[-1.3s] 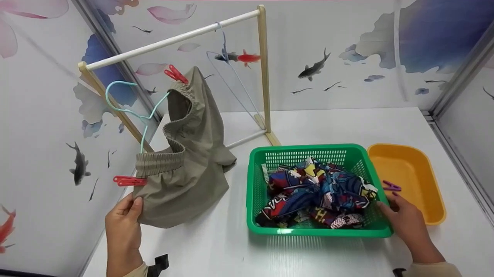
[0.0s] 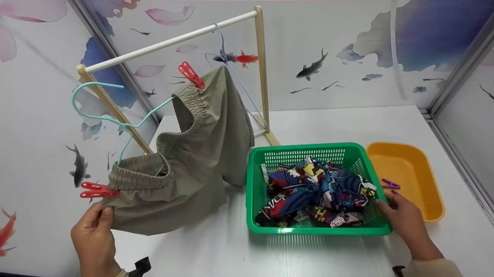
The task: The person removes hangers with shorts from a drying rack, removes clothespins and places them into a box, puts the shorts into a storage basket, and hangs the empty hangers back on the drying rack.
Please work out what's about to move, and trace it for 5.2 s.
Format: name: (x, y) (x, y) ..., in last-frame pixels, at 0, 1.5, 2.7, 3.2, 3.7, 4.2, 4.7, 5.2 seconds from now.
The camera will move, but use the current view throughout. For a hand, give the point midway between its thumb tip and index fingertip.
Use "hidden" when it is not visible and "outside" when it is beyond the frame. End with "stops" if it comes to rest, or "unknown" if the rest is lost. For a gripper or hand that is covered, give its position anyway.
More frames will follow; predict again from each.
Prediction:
khaki shorts: (189, 165) (219, 149) (292, 141) (304, 157) (301, 160) (298, 169) (299, 177) (300, 181)
teal hanger: (133, 129) (169, 85) (266, 65) (288, 81) (284, 90) (293, 113) (304, 130) (307, 141)
red clothespin: (191, 75) (265, 50) (384, 38) (389, 70) (363, 82) (358, 109) (362, 134) (363, 145)
red clothespin: (99, 190) (116, 141) (200, 108) (222, 115) (223, 122) (234, 137) (244, 148) (250, 156)
left hand: (118, 200) (133, 156) (209, 127) (225, 133) (225, 138) (234, 151) (242, 161) (247, 168)
right hand: (381, 197) (380, 197) (380, 197) (380, 198) (383, 195) (399, 183) (396, 168) (376, 156)

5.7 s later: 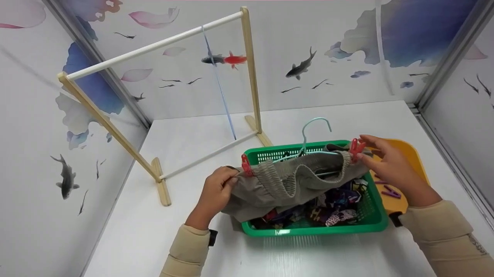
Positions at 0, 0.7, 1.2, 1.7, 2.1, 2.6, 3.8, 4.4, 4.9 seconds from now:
teal hanger: (304, 150) (300, 154) (299, 157) (297, 163) (296, 166) (294, 169) stops
red clothespin: (356, 149) (354, 154) (355, 158) (355, 164) (355, 168) (354, 169) (362, 169) (376, 167) (395, 165)
red clothespin: (246, 165) (246, 169) (246, 171) (245, 174) (245, 178) (245, 181) stops
left hand: (244, 177) (244, 181) (244, 185) (244, 184) (244, 188) (245, 191) stops
right hand: (361, 146) (353, 152) (355, 156) (356, 162) (357, 167) (359, 172) (370, 171) (385, 168) (400, 163)

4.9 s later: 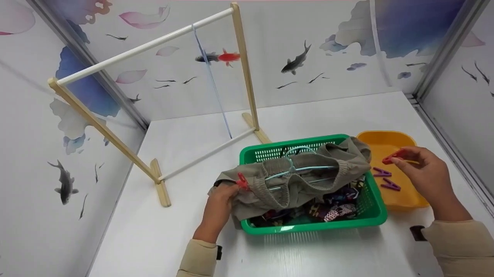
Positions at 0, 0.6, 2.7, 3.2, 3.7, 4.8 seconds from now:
red clothespin: (393, 158) (401, 164) hidden hidden hidden hidden

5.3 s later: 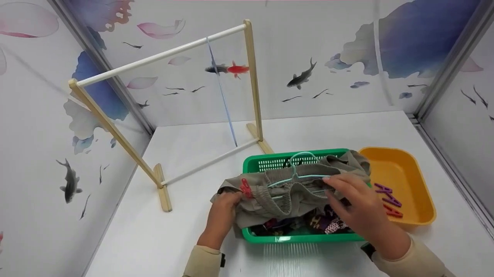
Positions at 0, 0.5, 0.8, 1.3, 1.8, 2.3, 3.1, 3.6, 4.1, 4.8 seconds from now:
right hand: (327, 188) (284, 194) (270, 194) (258, 193) (247, 189) (246, 189) (245, 197) stops

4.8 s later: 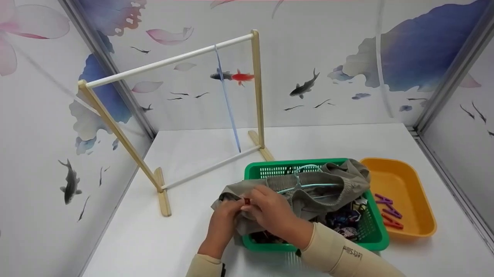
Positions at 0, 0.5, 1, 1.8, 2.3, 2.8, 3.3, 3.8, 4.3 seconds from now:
red clothespin: (248, 202) (260, 203) (279, 213) (314, 211) (335, 204) (359, 197) (378, 191) (387, 195) (389, 198)
right hand: (247, 204) (260, 206) (277, 212) (314, 211) (335, 203) (357, 194) (377, 190) (380, 193) (381, 198)

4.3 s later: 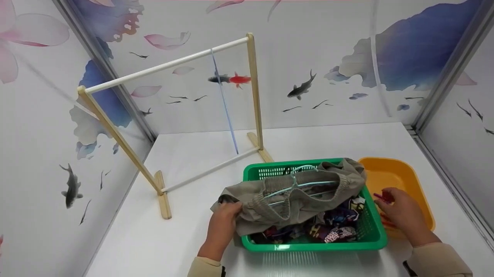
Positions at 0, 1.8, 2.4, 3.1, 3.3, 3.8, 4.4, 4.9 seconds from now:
red clothespin: (387, 197) hidden hidden hidden hidden (391, 226) (391, 226) hidden
right hand: (379, 197) (380, 215) (381, 217) unknown

